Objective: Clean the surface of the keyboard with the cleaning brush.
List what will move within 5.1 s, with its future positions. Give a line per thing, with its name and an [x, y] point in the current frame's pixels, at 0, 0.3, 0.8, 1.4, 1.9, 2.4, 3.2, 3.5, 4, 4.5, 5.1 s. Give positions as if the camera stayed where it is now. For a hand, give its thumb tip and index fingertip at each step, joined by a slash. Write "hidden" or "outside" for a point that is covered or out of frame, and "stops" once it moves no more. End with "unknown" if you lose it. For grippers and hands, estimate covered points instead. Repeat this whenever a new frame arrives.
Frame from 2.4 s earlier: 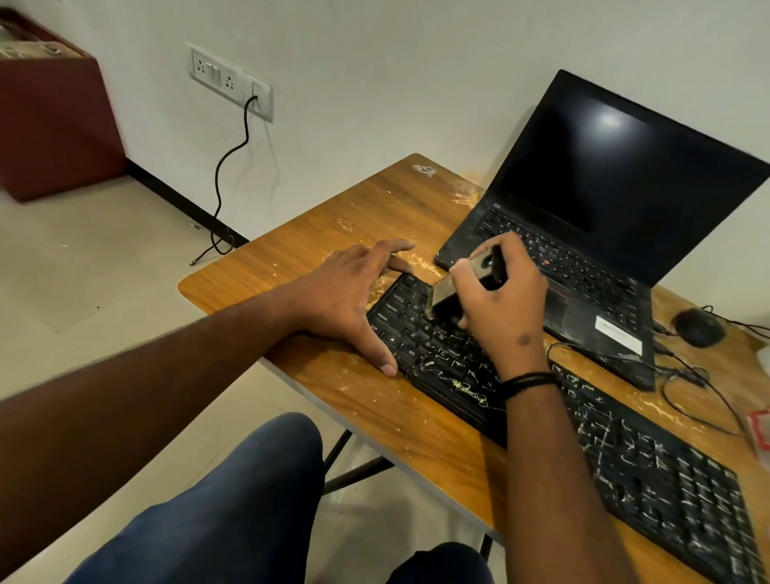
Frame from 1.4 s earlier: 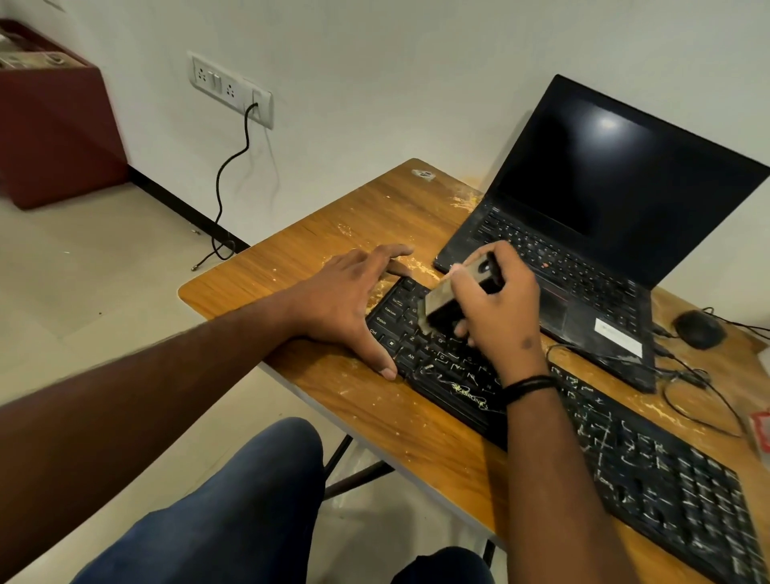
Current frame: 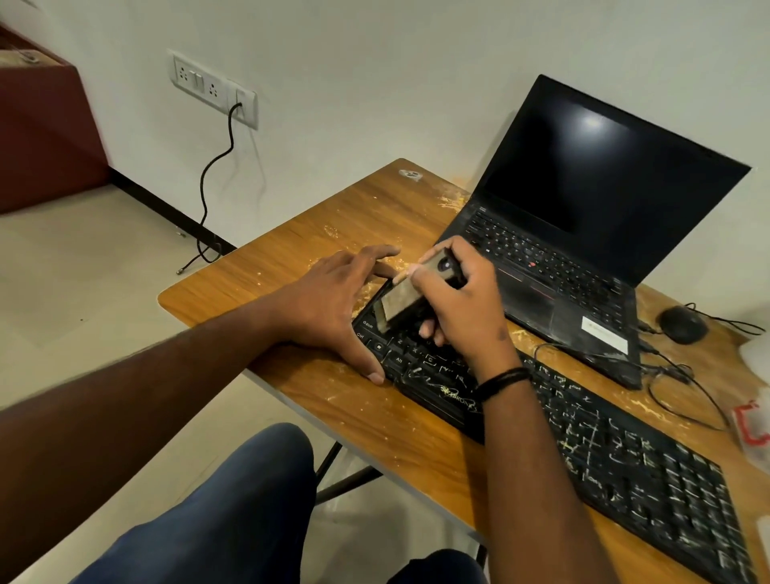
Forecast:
black and grey cleaning brush: [415, 293] [434, 285] [418, 303] [416, 296] [422, 324] [431, 278] [412, 277] [404, 296] [432, 308] [522, 284] [461, 286]
left hand: [381, 375]/[404, 247] [383, 382]/[405, 248] [384, 385]/[404, 249] [382, 381]/[403, 251] [381, 380]/[402, 252] [380, 380]/[402, 251] [379, 380]/[400, 247] [379, 378]/[399, 248] [381, 377]/[403, 249] [435, 374]/[427, 247] [418, 406]/[438, 259]
right hand: [419, 264]/[429, 264] [432, 263]/[444, 265] [416, 277]/[430, 282] [418, 267]/[431, 272] [412, 294]/[425, 293] [427, 248]/[441, 254] [411, 248]/[421, 250] [398, 267]/[412, 272] [432, 270]/[443, 273] [521, 262]/[531, 254] [450, 253]/[482, 271]

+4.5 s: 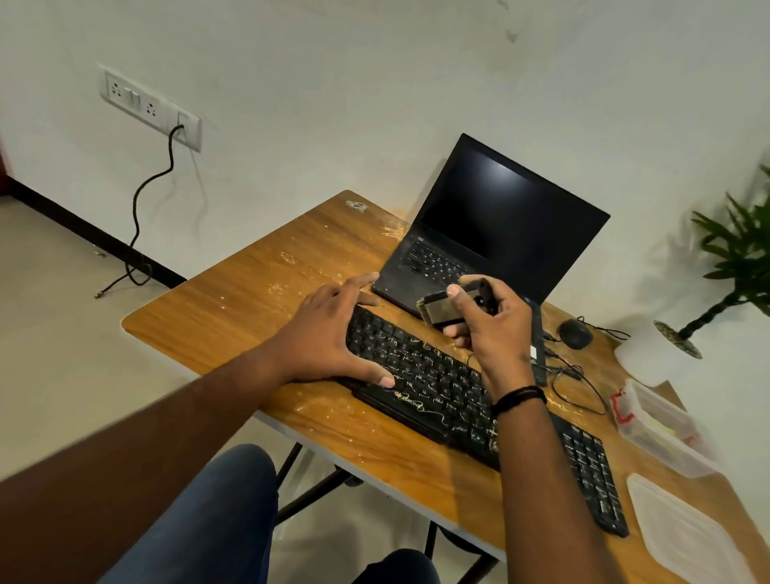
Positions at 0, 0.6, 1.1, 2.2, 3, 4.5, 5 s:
black and grey cleaning brush: [456, 305] [408, 306] [420, 325] [429, 321] [397, 336] [405, 335] [414, 335]
left hand: [391, 380]/[380, 274] [377, 410]/[389, 285] [378, 406]/[389, 283] [375, 408]/[392, 288] stops
right hand: [455, 287]/[462, 281] [399, 280]/[425, 294] [421, 304]/[433, 315] [429, 303]/[434, 310] [381, 305]/[397, 314] [392, 324]/[402, 325] [419, 308]/[426, 316]

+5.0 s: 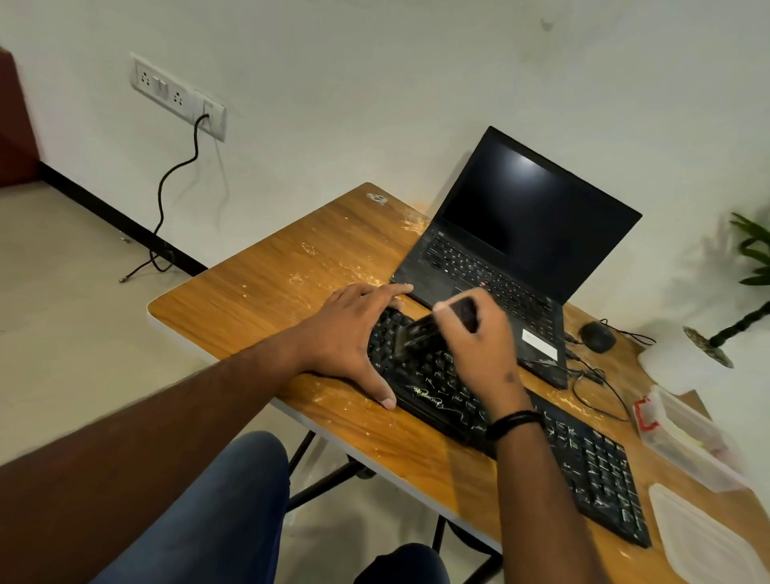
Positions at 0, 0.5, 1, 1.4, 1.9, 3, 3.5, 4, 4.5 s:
black and grey cleaning brush: [434, 330] [436, 340] [449, 324] [435, 312] [428, 323] [486, 331] [497, 398] [466, 374] [433, 358]
left hand: [394, 402]/[413, 283] [396, 403]/[415, 286] [395, 404]/[413, 286] [395, 404]/[412, 286] [395, 403]/[412, 283] [394, 405]/[412, 285] [398, 407]/[417, 297] stops
right hand: [440, 303]/[447, 311] [445, 311]/[446, 325] [468, 297]/[469, 311] [445, 282]/[451, 291] [432, 292]/[442, 301] [503, 323]/[494, 308] [485, 366]/[514, 371] [450, 351]/[477, 351] [412, 339]/[441, 334]

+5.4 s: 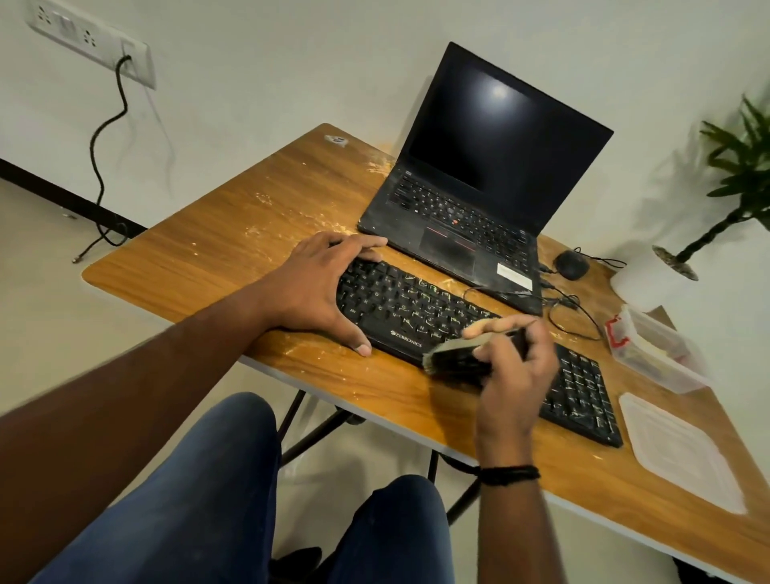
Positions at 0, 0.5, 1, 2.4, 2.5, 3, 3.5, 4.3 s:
black and grey cleaning brush: [473, 358] [444, 336] [423, 317] [433, 335] [463, 346] [509, 285] [475, 266] [490, 264]
left hand: [369, 352]/[386, 238] [369, 350]/[383, 238] [365, 353]/[384, 234] [364, 355]/[382, 231] [365, 355]/[383, 231] [405, 314]/[383, 259] [405, 320]/[384, 259] [407, 313]/[384, 257]
right hand: [484, 341]/[493, 328] [448, 336]/[454, 314] [432, 318]/[434, 294] [432, 313]/[434, 309] [459, 325]/[461, 319] [544, 247]/[543, 261] [477, 234]/[488, 240] [482, 251]/[504, 246]

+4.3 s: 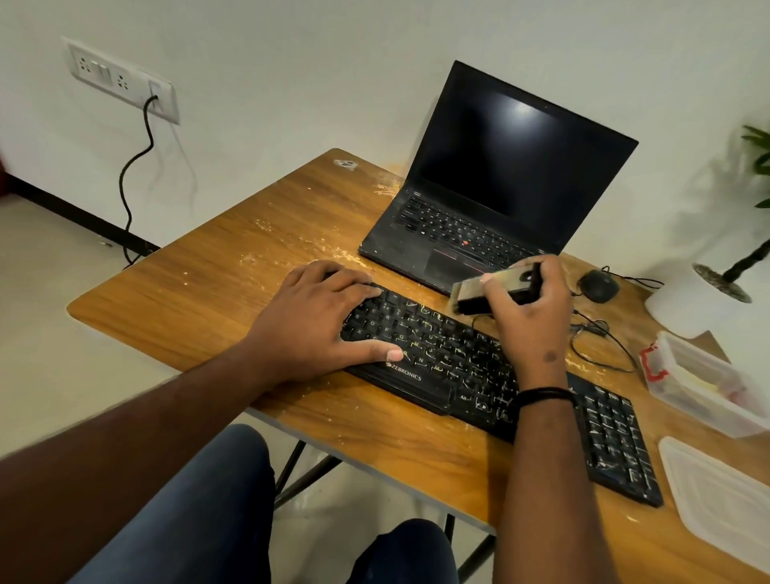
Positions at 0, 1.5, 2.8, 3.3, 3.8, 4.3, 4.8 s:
black and grey cleaning brush: [496, 290] [455, 289] [429, 277] [438, 271] [446, 273] [457, 290] [437, 307]
left hand: [398, 347]/[381, 284] [395, 351]/[383, 285] [396, 353]/[383, 285] [395, 352]/[382, 285] [396, 354]/[382, 285] [388, 391]/[382, 284] [389, 392]/[380, 285]
right hand: [486, 276]/[510, 271] [452, 271]/[473, 266] [420, 251]/[432, 268] [426, 254]/[438, 271] [434, 260]/[447, 276] [474, 255]/[468, 280] [445, 276]/[449, 302]

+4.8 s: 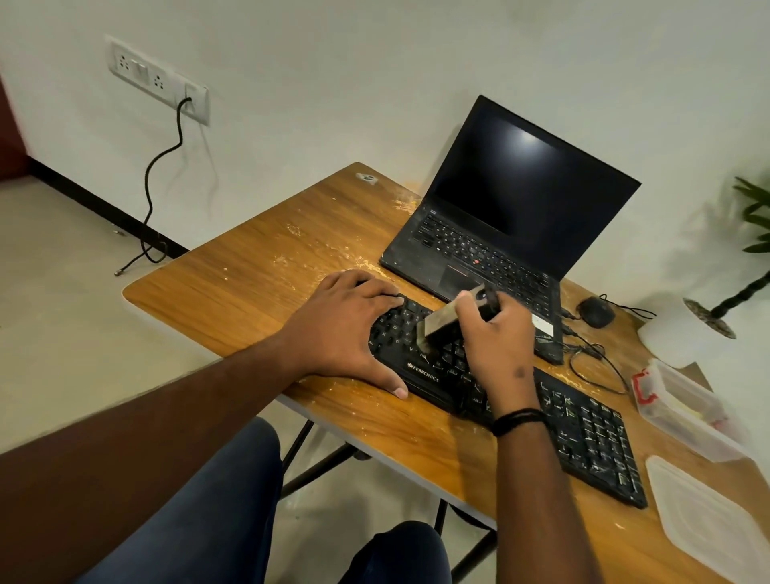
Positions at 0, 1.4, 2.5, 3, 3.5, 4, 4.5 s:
black and grey cleaning brush: [456, 318] [432, 330] [445, 305] [443, 317] [445, 326] [445, 314] [450, 309]
left hand: [410, 391]/[403, 294] [409, 387]/[402, 293] [410, 383]/[413, 308] [408, 384]/[414, 307] [408, 388]/[413, 301] [405, 392]/[409, 273] [407, 393]/[405, 265]
right hand: [465, 291]/[467, 314] [429, 303]/[440, 307] [453, 278]/[465, 282] [445, 290]/[454, 300] [448, 288]/[453, 297] [453, 284]/[457, 296] [457, 282]/[464, 290]

